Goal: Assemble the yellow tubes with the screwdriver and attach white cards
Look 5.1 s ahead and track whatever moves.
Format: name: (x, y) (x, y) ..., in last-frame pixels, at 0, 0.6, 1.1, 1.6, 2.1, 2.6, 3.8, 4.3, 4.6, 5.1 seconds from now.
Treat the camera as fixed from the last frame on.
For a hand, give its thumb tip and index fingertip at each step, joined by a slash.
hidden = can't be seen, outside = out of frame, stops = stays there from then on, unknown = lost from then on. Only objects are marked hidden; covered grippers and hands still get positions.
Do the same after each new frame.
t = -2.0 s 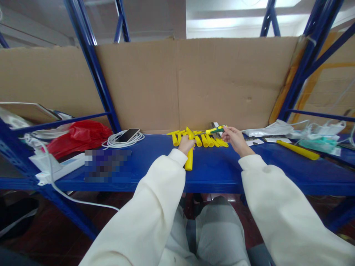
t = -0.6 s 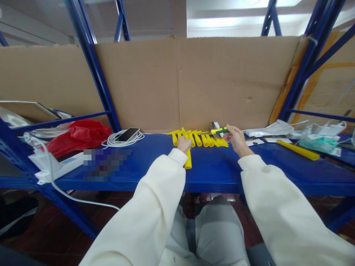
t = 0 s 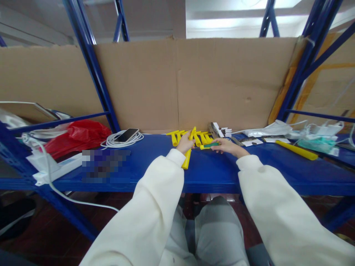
yellow tube-handled scraper: (188, 151) (192, 140) (196, 143) (199, 145) (200, 145) (200, 145) (200, 144) (198, 140) stops
left hand: (194, 141)/(192, 130) (192, 143)/(196, 133) (195, 145)/(199, 138) (197, 148)/(202, 142) (198, 149)/(203, 142) (198, 148)/(203, 142) (198, 148)/(204, 141) (198, 144)/(202, 136) stops
right hand: (209, 148)/(210, 145) (212, 145)/(213, 147) (233, 138)/(240, 140) (234, 140)/(234, 140) (229, 143)/(226, 143) (226, 141)/(224, 142) (204, 142)/(205, 143) (205, 139)/(206, 136) (204, 137)/(208, 135) (206, 135)/(207, 134)

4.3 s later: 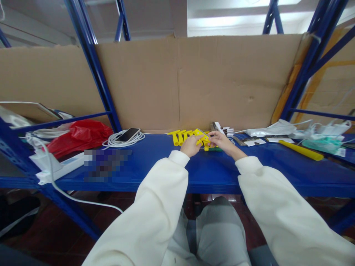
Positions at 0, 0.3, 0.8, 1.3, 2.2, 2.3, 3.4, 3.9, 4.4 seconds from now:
yellow tube-handled scraper: (200, 140) (200, 139) (200, 139) (194, 147) (196, 149) stops
left hand: (199, 144)/(203, 136) (197, 147)/(206, 136) (198, 145)/(206, 134) (202, 139)/(196, 127) (206, 145)/(204, 133) (205, 145)/(204, 133) (207, 147)/(205, 134) (207, 146)/(204, 135) (210, 148)/(206, 135)
right hand: (207, 139)/(208, 135) (206, 136)/(209, 134) (208, 135)/(209, 134) (234, 138)/(233, 140) (234, 143)/(232, 143) (234, 143)/(232, 143) (233, 144)/(229, 144) (215, 134)/(213, 136) (209, 135)/(210, 137)

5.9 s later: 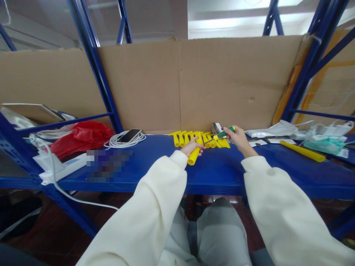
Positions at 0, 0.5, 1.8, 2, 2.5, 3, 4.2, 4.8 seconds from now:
right hand: (221, 127)/(227, 132) (221, 124)/(225, 131) (226, 119)/(227, 130) (228, 118)/(225, 129) (226, 123)/(228, 129) (229, 120)/(227, 131) (227, 125)/(227, 128) (230, 119)/(228, 127)

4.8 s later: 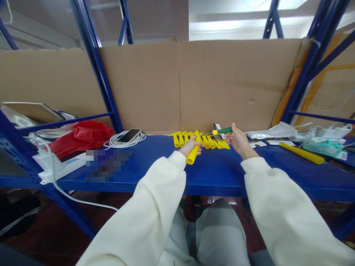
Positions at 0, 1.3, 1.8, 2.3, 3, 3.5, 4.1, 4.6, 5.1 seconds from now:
right hand: (230, 120)/(228, 128) (223, 129)/(224, 127) (223, 127)/(225, 130) (229, 121)/(227, 129) stops

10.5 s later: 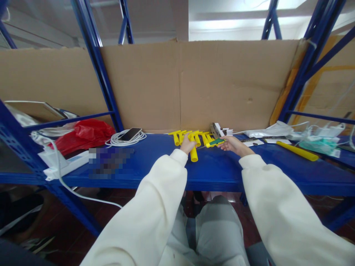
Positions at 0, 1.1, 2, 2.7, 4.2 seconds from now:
white and black card: (254, 143) (254, 143) (254, 143) (258, 142) (195, 133)
left hand: (197, 143)/(189, 131) (195, 146)/(189, 137) (192, 141)/(187, 133) (191, 141)/(188, 135) (186, 137)/(187, 136)
right hand: (218, 138)/(218, 138) (217, 144)/(220, 147) (236, 138)/(246, 138) (242, 144)/(248, 144) (203, 139)/(202, 136)

